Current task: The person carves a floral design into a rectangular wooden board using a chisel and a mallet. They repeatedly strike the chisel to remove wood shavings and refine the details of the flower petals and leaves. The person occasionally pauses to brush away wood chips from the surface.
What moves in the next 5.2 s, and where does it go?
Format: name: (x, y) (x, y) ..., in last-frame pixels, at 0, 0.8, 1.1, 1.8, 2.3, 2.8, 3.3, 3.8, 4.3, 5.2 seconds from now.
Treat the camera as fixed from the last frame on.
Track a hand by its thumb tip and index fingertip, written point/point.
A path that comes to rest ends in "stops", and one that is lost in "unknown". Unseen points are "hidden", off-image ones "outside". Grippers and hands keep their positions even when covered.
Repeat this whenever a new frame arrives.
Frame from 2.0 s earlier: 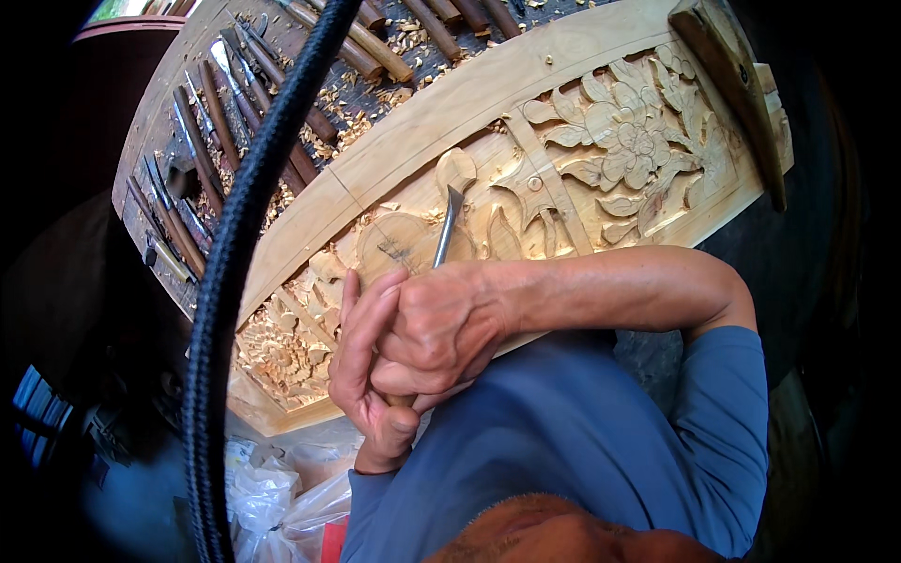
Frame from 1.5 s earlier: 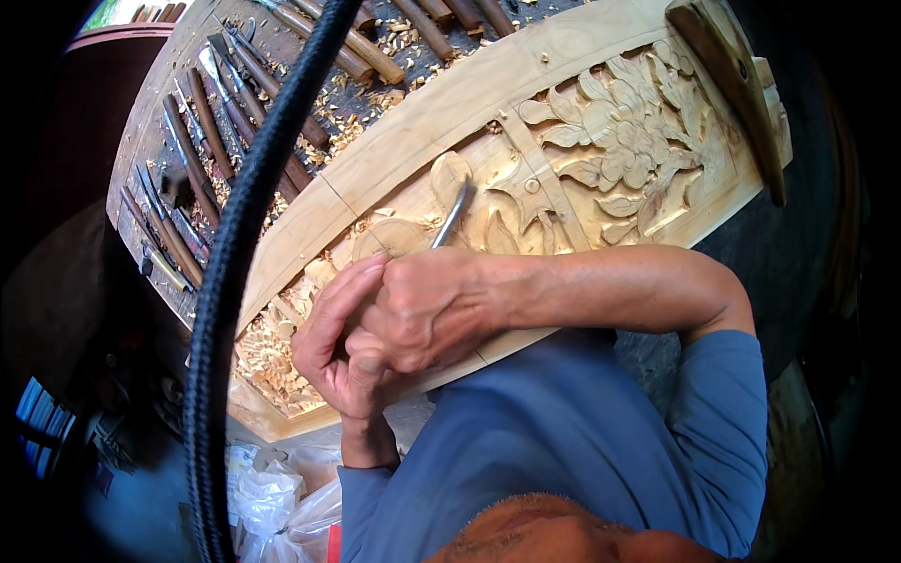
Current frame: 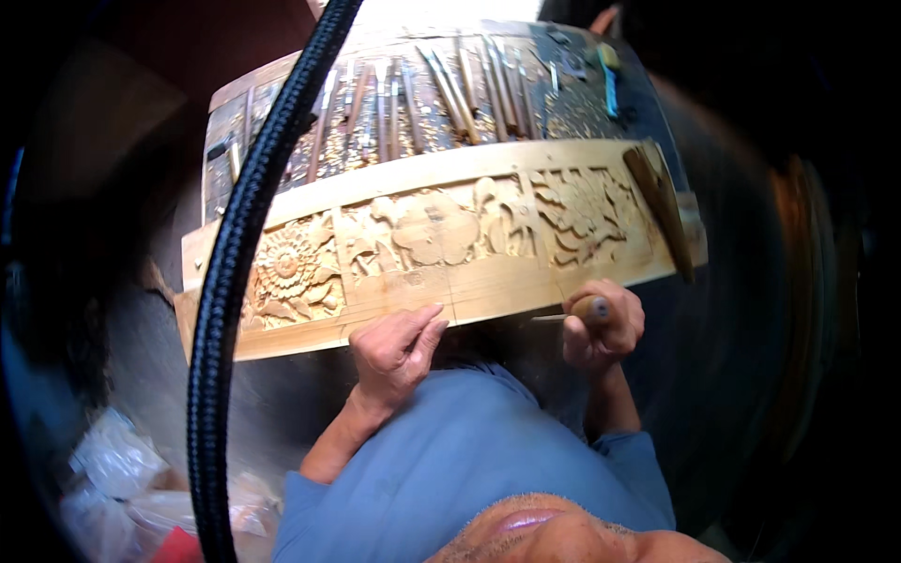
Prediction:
fishtail chisel with wooden handle: (574, 312) (321, 89) (326, 93) (486, 236) (507, 283) (482, 289) (470, 284) (466, 252) (468, 249) (468, 241)
left hand: (438, 324)/(435, 310) (404, 295)/(397, 288) (403, 293)/(396, 287) (436, 285)/(422, 238) (492, 255)/(507, 230) (496, 277)/(502, 252) (431, 263)/(425, 248) (392, 285)/(436, 272) (395, 276)/(444, 269) (405, 264)/(439, 261)
right hand: (555, 317)/(575, 291) (324, 93)/(330, 79) (320, 105)/(317, 95) (485, 264)/(495, 231) (493, 332)/(518, 312) (447, 357)/(439, 344) (433, 346)/(422, 332) (424, 315)/(421, 300) (424, 331)/(431, 311) (421, 319)/(432, 298)

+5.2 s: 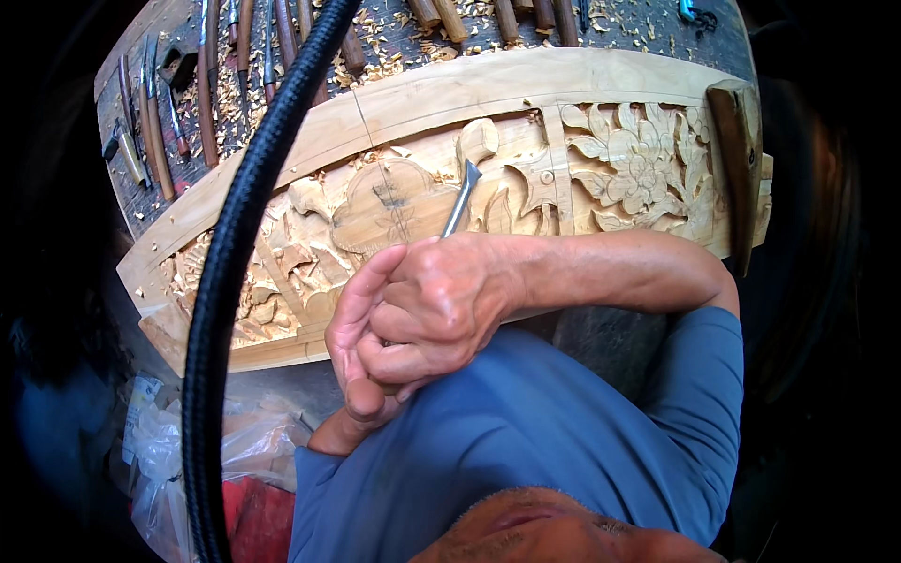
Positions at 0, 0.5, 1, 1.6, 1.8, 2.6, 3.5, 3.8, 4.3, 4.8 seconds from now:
fishtail chisel with wooden handle: (448, 232) (447, 228) (445, 223) (441, 219) (443, 218) (440, 214) (439, 214) (448, 199) (440, 224) (432, 213)
left hand: (338, 378)/(410, 244) (333, 370)/(397, 240) (313, 355)/(385, 240) (288, 324)/(383, 237) (283, 302)/(383, 236) (277, 309)/(379, 231) (273, 325)/(378, 227) (281, 295)/(381, 220) (295, 371)/(377, 239) (281, 312)/(364, 227)
right hand: (389, 366)/(400, 336) (389, 354)/(393, 326) (384, 352)/(393, 320) (376, 337)/(390, 309) (376, 336)/(391, 307) (376, 330)/(384, 303) (372, 342)/(381, 307) (372, 319)/(383, 291) (351, 348)/(382, 325) (360, 324)/(370, 300)

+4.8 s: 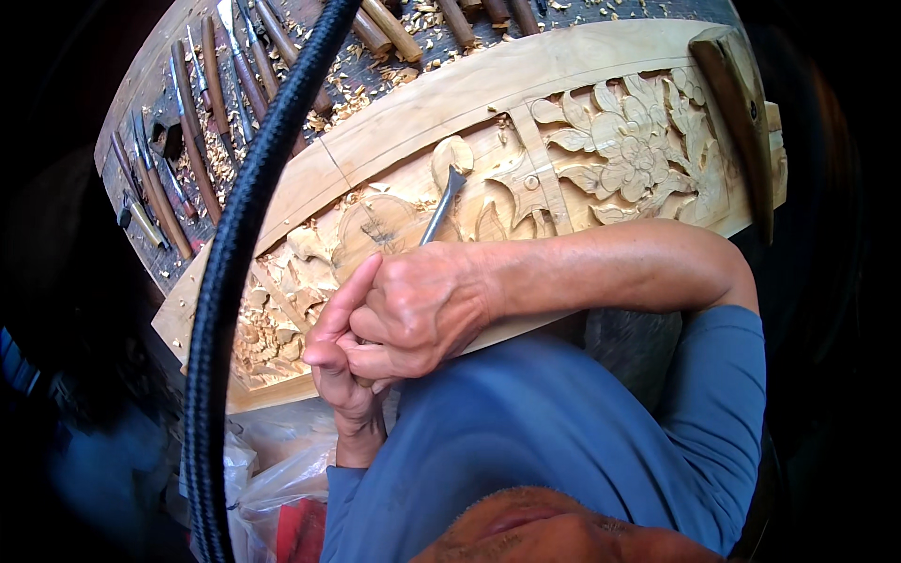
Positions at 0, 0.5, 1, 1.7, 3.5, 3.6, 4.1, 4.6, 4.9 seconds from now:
fishtail chisel with wooden handle: (427, 238) (432, 245) (428, 248) (429, 247) (431, 258) (432, 255) (431, 242) (444, 225) (437, 272)
left hand: (290, 358)/(368, 260) (301, 372)/(372, 266) (325, 419)/(375, 268) (323, 400)/(345, 261) (356, 450)/(392, 273) (348, 440)/(392, 268) (334, 392)/(385, 260) (312, 356)/(387, 250) (369, 440)/(400, 284)
right hand: (376, 353)/(380, 331) (383, 348)/(383, 335) (382, 360)/(386, 346) (383, 350)/(378, 333) (397, 391)/(402, 353) (395, 389)/(402, 351) (390, 382)/(393, 336) (387, 350)/(393, 317) (407, 399)/(408, 357)

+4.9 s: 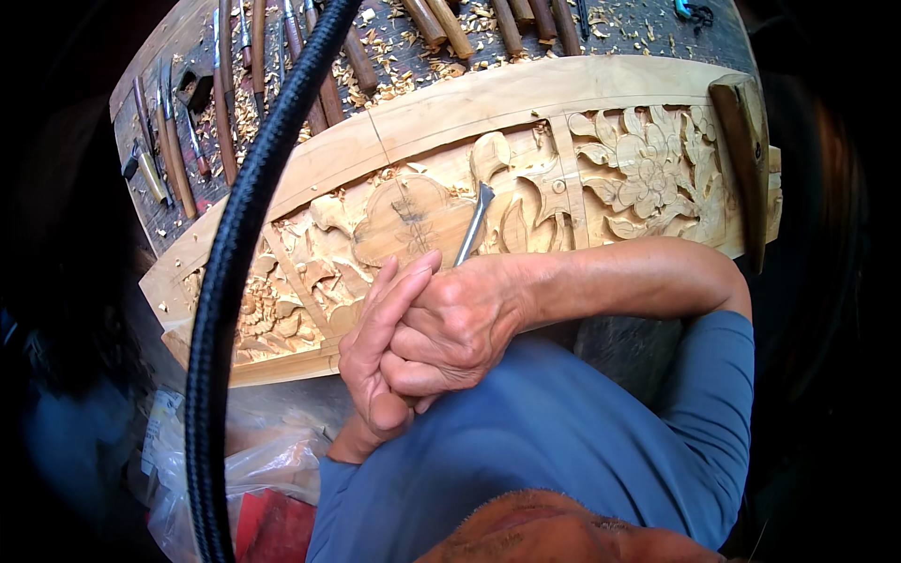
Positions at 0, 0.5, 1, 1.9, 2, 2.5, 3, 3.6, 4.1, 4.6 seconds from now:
fishtail chisel with wooden handle: (460, 259) (461, 250) (458, 240) (456, 227) (469, 213) (459, 227) (455, 225) (459, 222) (468, 215) (497, 258)
left hand: (383, 417)/(421, 266) (403, 416)/(416, 261) (419, 395)/(413, 249) (354, 350)/(407, 236) (347, 324)/(402, 219) (328, 418)/(418, 232) (314, 405)/(412, 234) (334, 409)/(413, 238) (341, 362)/(413, 231) (406, 340)/(380, 243)
right hand: (410, 386)/(416, 342) (407, 373)/(415, 341) (403, 353)/(400, 329) (388, 328)/(395, 307) (388, 308)/(393, 289) (392, 358)/(399, 314) (385, 361)/(393, 320) (382, 351)/(403, 319) (385, 336)/(404, 303) (422, 282)/(427, 245)

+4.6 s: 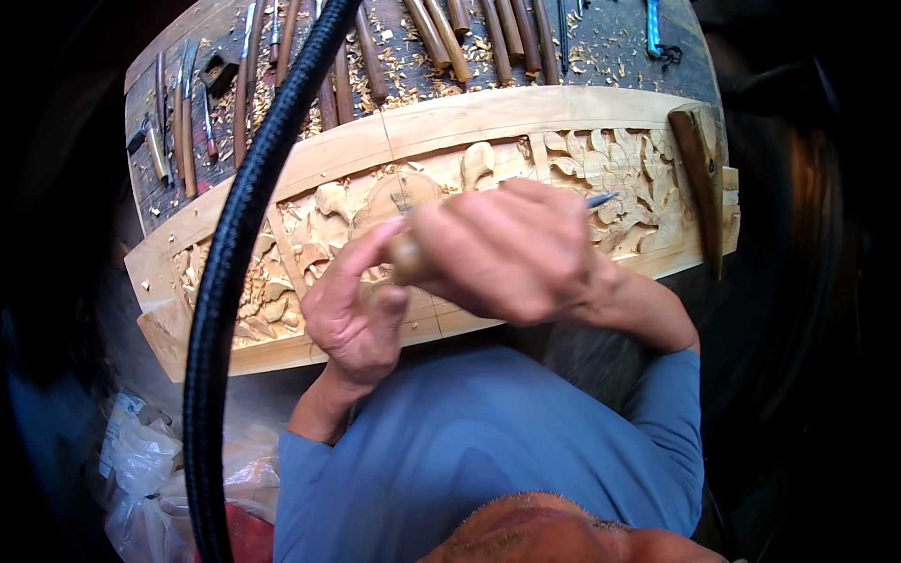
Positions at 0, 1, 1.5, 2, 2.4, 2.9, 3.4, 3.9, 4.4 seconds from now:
fishtail chisel with wooden handle: (486, 234) (466, 250) (476, 232) (476, 234) (480, 231) (488, 225) (479, 288) (500, 297) (539, 107)
left hand: (403, 301)/(382, 223) (432, 274)/(458, 207) (422, 339)/(473, 220) (444, 323)/(475, 220) (439, 305)/(479, 220) (453, 310)/(486, 213) (461, 291)/(462, 210) (482, 257)/(501, 233) (510, 140)/(518, 115)
right hand: (419, 254)/(429, 218) (418, 364)/(452, 333) (426, 384)/(455, 323) (423, 379)/(457, 323) (427, 377)/(475, 327) (437, 367)/(474, 316) (441, 380)/(478, 353) (430, 402)/(455, 364) outside

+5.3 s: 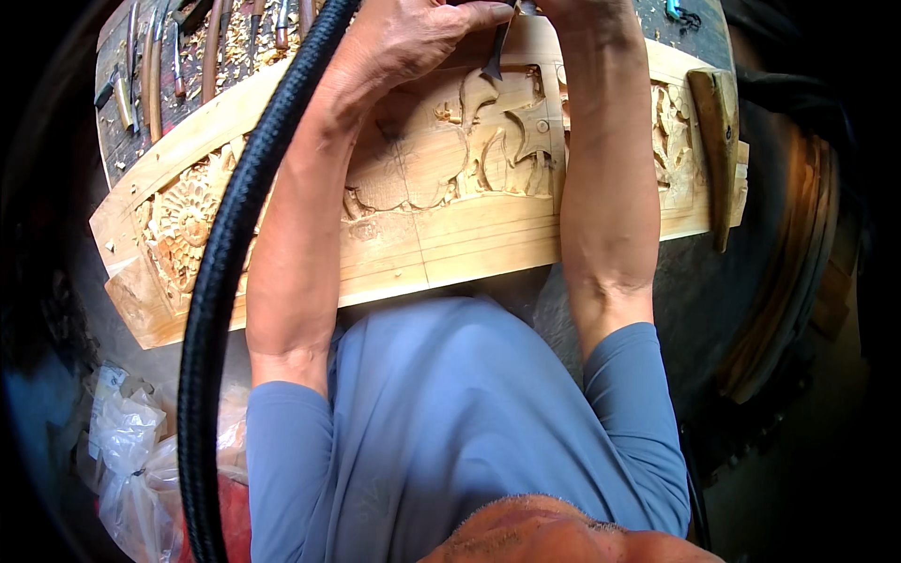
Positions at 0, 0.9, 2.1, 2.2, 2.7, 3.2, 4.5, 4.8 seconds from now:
fishtail chisel with wooden handle: (507, 17) (489, 41) (490, 36) (486, 37) (477, 39) (489, 35) stops
left hand: (497, 10)/(506, 13) (500, 2)/outside (500, 3)/outside (495, 1)/outside (488, 13)/(502, 6) (499, 5)/outside (501, 4)/(511, 2) (492, 7)/(501, 7)

